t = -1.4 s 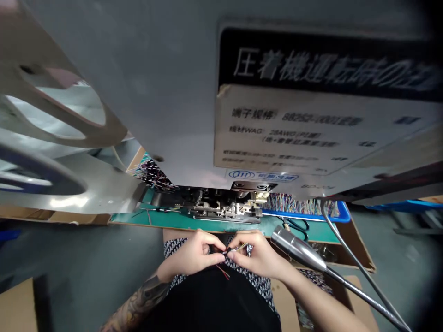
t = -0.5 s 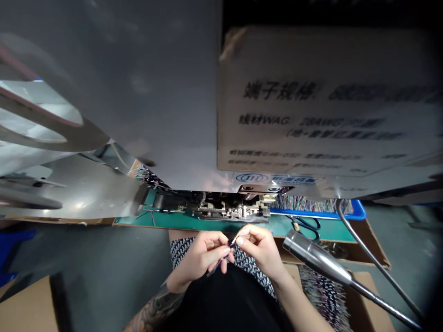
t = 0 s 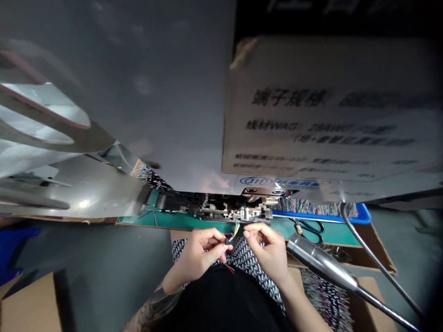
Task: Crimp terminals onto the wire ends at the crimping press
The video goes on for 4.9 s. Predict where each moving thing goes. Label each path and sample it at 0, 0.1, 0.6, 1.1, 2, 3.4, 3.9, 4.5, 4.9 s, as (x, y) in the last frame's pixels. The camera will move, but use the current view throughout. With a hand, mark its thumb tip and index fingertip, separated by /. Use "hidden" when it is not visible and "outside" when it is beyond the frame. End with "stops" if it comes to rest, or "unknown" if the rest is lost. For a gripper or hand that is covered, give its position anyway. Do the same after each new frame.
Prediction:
short multicolored wire harness: (228, 242) (229, 239) (230, 230) (230, 226) (229, 226) (229, 222) (229, 230) (228, 223) (229, 221)
left hand: (228, 245)/(225, 248) (225, 241)/(226, 245) (225, 231)/(232, 230) (224, 227)/(231, 228) (222, 227)/(229, 227) (222, 224)/(227, 224) (221, 229)/(228, 229) (222, 226)/(227, 224) (222, 224)/(227, 222)
right hand: (244, 231)/(244, 230) (244, 235)/(241, 233) (239, 217)/(235, 234) (239, 213)/(235, 235) (236, 215)/(233, 233) (238, 215)/(235, 228) (232, 220)/(230, 232) (240, 217)/(237, 230) (240, 216)/(236, 226)

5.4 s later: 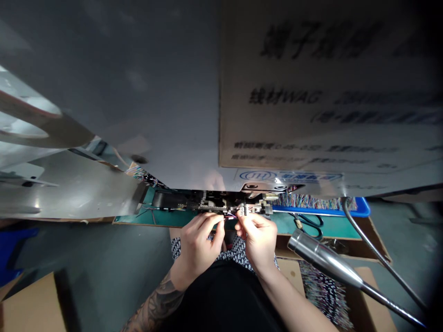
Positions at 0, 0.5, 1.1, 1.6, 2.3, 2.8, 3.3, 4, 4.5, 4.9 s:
short multicolored wire harness: (227, 218) (228, 223) (230, 227) (227, 217) (228, 229) (228, 219) (228, 218) (233, 250) (235, 253) (236, 255)
left hand: (219, 220)/(224, 220) (219, 226)/(227, 222) (222, 227)/(229, 228) (220, 221)/(225, 219) (221, 229)/(225, 234) (222, 221)/(227, 221) (221, 221)/(226, 220) (226, 250)/(231, 251) (229, 256)/(235, 257) (231, 256)/(240, 254)
right hand: (238, 210)/(236, 226) (234, 214)/(232, 225) (239, 218)/(237, 234) (237, 210)/(234, 226) (232, 224)/(234, 238) (238, 211)/(235, 225) (237, 211)/(234, 227) (247, 244)/(244, 247) (243, 239)/(244, 253) (249, 235)/(250, 253)

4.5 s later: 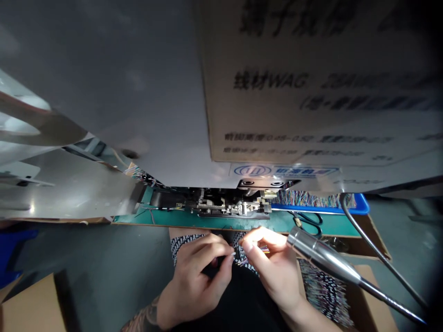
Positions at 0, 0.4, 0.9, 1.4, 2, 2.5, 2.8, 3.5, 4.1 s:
short multicolored wire harness: (234, 252) (234, 253) (237, 255) (236, 254) (237, 249) (220, 240) (223, 236) (223, 248) (230, 241)
left hand: (227, 255)/(234, 256) (230, 255)/(238, 253) (231, 255)/(238, 257) (233, 255)/(238, 257) (234, 254)/(236, 256) (218, 237)/(215, 239) (222, 234)/(221, 237) (225, 248)/(224, 251) (228, 236)/(228, 239)
right hand: (242, 237)/(242, 252) (247, 234)/(249, 251) (248, 232)/(245, 244) (247, 232)/(252, 249) (245, 230)/(247, 245) (221, 282)/(219, 249) (230, 241)/(229, 249) (238, 229)/(241, 239) (232, 248)/(233, 251)

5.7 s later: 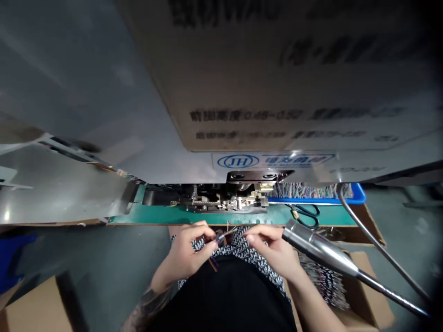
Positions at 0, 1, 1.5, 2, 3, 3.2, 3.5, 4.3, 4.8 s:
short multicolored wire harness: (220, 239) (223, 219) (223, 219) (223, 219) (223, 229) (223, 223) (224, 219) stops
left hand: (214, 240)/(212, 245) (219, 221)/(221, 224) (219, 221)/(220, 226) (218, 221)/(220, 224) (214, 228)/(219, 230) (213, 224)/(217, 225) (215, 221)/(219, 221) stops

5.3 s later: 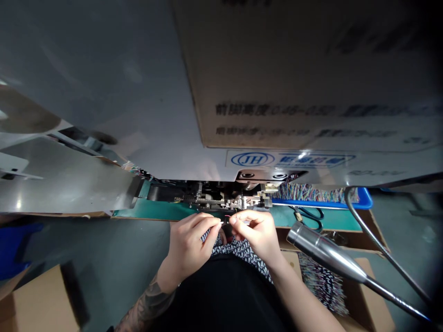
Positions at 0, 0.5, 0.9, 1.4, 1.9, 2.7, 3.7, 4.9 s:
short multicolored wire harness: (225, 223) (225, 215) (225, 214) (225, 214) (228, 229) (228, 216) (228, 216) (230, 236)
left hand: (216, 223)/(221, 224) (216, 217)/(220, 216) (216, 215)/(220, 214) (215, 215)/(220, 213) (214, 225)/(223, 228) (219, 219)/(223, 217) (220, 219)/(224, 219) (224, 235)/(228, 236)
right hand: (229, 216)/(230, 224) (236, 205)/(232, 217) (235, 203)/(233, 214) (236, 204)/(233, 218) (230, 227)/(232, 234) (239, 209)/(239, 216) (239, 211)/(237, 216) (242, 224)/(248, 242)

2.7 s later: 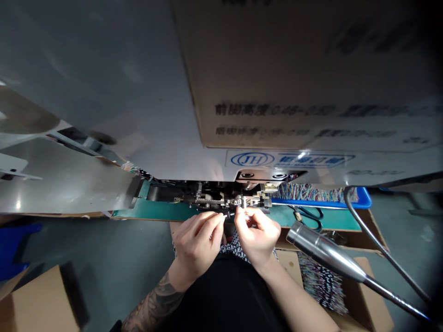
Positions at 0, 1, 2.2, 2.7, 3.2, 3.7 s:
short multicolored wire harness: (228, 216) (228, 216) (230, 236) (217, 232) (223, 236) (297, 213)
left hand: (219, 219)/(223, 217) (220, 219)/(224, 218) (224, 235)/(228, 236) (219, 235)/(218, 241) (226, 237)/(220, 240) (227, 243)/(229, 234)
right hand: (239, 209)/(239, 216) (239, 210)/(237, 216) (242, 223)/(248, 242) (240, 234)/(239, 221) (225, 244)/(225, 247) (296, 221)/(297, 228)

